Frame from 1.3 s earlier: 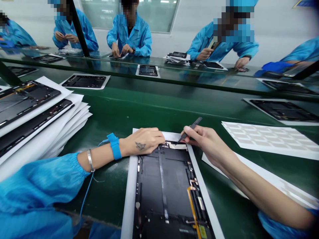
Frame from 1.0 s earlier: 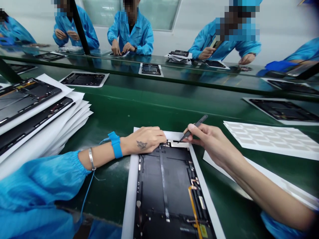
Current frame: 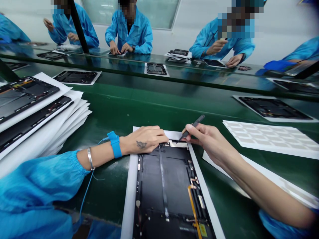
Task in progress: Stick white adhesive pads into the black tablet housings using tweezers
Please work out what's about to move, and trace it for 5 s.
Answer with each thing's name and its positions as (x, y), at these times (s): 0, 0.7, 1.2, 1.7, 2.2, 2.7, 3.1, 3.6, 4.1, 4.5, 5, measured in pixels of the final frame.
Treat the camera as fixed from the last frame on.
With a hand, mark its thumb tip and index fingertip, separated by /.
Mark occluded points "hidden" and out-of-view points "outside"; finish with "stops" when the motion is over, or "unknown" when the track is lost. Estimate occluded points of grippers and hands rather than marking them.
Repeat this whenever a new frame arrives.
black tweezers: (192, 128) (197, 131) (189, 137) (190, 138) (203, 162) (202, 163) (214, 139) (221, 135) (170, 142) (183, 142) (195, 148)
left hand: (159, 139)/(165, 143) (158, 140)/(166, 144) (159, 140)/(166, 144) (157, 139)/(165, 143) (160, 141)/(169, 144) (159, 141)/(169, 145) (162, 144)/(172, 145) (168, 144)/(181, 144) (158, 140)/(159, 144) (159, 142)/(161, 144) (160, 141)/(162, 145)
right hand: (184, 124)/(186, 136) (188, 128)/(185, 136) (180, 136)/(177, 142) (184, 138)/(180, 145) (192, 158)/(185, 154) (192, 157)/(185, 155) (206, 137)/(199, 141) (203, 134)/(196, 136) (173, 142)/(171, 147) (185, 144)/(183, 149) (191, 148)/(183, 150)

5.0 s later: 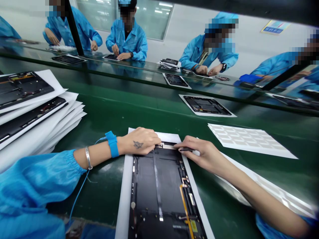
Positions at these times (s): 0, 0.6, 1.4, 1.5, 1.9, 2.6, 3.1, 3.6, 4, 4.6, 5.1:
black tweezers: (185, 149) (175, 147) (206, 129) (204, 129) (204, 129) (299, 123) outside outside outside outside (208, 137)
black tablet housing on white paper: (162, 189) (161, 188) (138, 85) (135, 88) (130, 86) stops
black tablet housing on white paper: (206, 106) (206, 106) (206, 106) (206, 106) (202, 97) (214, 125) (172, 182) (173, 187) (173, 187) (173, 187) (166, 193)
white adhesive pad: hidden hidden hidden hidden hidden hidden hidden (307, 215) (306, 215) outside (188, 149)
left hand: (154, 143)/(156, 146) (154, 138)/(159, 138) (123, 78)/(120, 72) (126, 77)/(125, 69) (171, 101)/(173, 100) (179, 132)/(184, 133) (195, 206)/(208, 209) (291, 228)/(305, 227) (292, 227)/(307, 229) (282, 222)/(307, 223) (156, 135)/(156, 136)
right hand: (182, 149)/(175, 151) (174, 145)/(167, 146) (200, 122)/(191, 128) (199, 122)/(191, 128) (199, 122)/(193, 130) (306, 116)/(260, 107) outside outside outside outside (211, 132)/(197, 137)

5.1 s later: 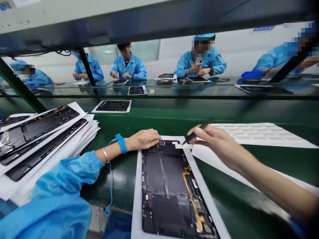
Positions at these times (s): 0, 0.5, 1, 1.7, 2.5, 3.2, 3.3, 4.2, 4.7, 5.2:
black tweezers: (196, 133) (179, 130) (180, 130) (179, 130) (180, 135) (179, 138) (178, 139) (196, 134) (195, 135) (195, 132)
black tablet housing on white paper: (172, 189) (172, 182) stops
white adhesive pad: (184, 146) (174, 144) (174, 144) (173, 144) (173, 144) (171, 143) (171, 143) (175, 145) (175, 145) (179, 147)
left hand: (158, 140)/(159, 140) (157, 143)/(163, 146) (158, 142)/(163, 145) (157, 143)/(162, 146) (158, 143)/(165, 145) (156, 143)/(164, 145) (156, 143)/(164, 145) (159, 144)/(169, 146) (160, 144)/(169, 146) (167, 145)/(179, 144)
right hand: (194, 128)/(190, 135) (173, 126)/(179, 136) (173, 127)/(178, 136) (172, 127)/(179, 137) (174, 133)/(175, 138) (172, 137)/(170, 141) (172, 139)/(169, 142) (189, 132)/(189, 138) (188, 133)/(188, 139) (187, 133)/(184, 135)

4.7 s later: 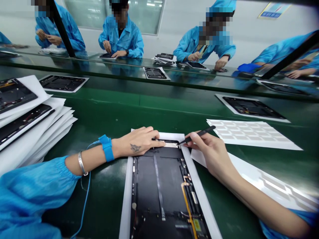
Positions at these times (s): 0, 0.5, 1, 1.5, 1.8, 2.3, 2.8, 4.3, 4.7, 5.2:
black tweezers: (197, 135) (199, 132) (164, 143) (181, 142) (182, 157) (176, 147) (185, 139) hidden hidden (203, 124)
black tablet housing on white paper: (164, 188) (164, 188) (164, 188) (164, 188) (164, 188) (164, 188) (164, 185) (115, 87) stops
black tablet housing on white paper: (252, 108) (252, 108) (252, 108) (252, 108) (252, 108) (252, 108) (252, 108) (212, 101) (206, 101) (178, 129)
left hand: (154, 143)/(164, 145) (162, 144)/(176, 143) (153, 145)/(152, 146) (154, 146)/(153, 146) (154, 145)/(152, 147) (154, 144)/(153, 146) (153, 137)/(156, 133) (148, 115)/(153, 111) (147, 116)/(153, 112) (164, 141)/(167, 141)
right hand: (190, 133)/(186, 138) (190, 133)/(184, 135) (166, 143)/(164, 147) (180, 143)/(175, 146) (179, 155)/(168, 149) (173, 146)/(163, 146) (179, 135)/(174, 139) (186, 99)/(189, 96) (175, 100)/(178, 97) (191, 124)/(183, 122)

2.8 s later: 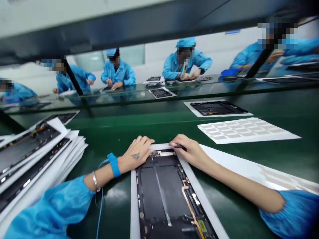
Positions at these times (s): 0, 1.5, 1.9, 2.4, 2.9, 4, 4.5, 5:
black tweezers: (178, 147) hidden hidden (184, 132) outside (318, 169) outside (273, 145)
black tablet housing on white paper: (168, 194) (116, 114) stops
black tablet housing on white paper: (218, 108) (200, 110) (195, 110) (168, 139) hidden (168, 185) (168, 185) (167, 201)
white adhesive pad: hidden hidden hidden hidden hidden (283, 177) (286, 174) (238, 153)
left hand: (152, 150)/(154, 146) (146, 131)/(150, 128) (146, 132)/(150, 128) (160, 151)/(163, 151) unknown
right hand: (172, 145)/(170, 149) (178, 112)/(180, 108) (169, 114)/(170, 111) (174, 134)/(170, 133) outside (302, 163)/(296, 172) outside/(307, 167) (266, 139)/(256, 148)

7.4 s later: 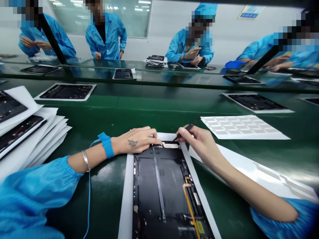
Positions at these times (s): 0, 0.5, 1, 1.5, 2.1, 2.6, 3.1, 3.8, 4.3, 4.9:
black tweezers: (183, 133) (181, 139) (178, 142) (201, 138) (192, 164) (194, 158) (200, 138) (200, 138) (209, 134) (164, 145)
left hand: (150, 142)/(162, 145) (149, 142)/(159, 145) (149, 142)/(159, 145) (154, 143)/(164, 147) (154, 143)/(164, 147) (155, 144)/(166, 147) (157, 145)/(165, 147) (156, 145)/(166, 147) (159, 145)/(172, 147) (151, 143)/(158, 148)
right hand: (178, 128)/(178, 137) (171, 140)/(167, 143) (170, 142)/(165, 143) (195, 135)/(190, 141) (182, 157)/(175, 155) (185, 153)/(179, 151) (190, 135)/(186, 140) (191, 136)/(187, 142) (198, 132)/(192, 135) (168, 144)/(165, 149)

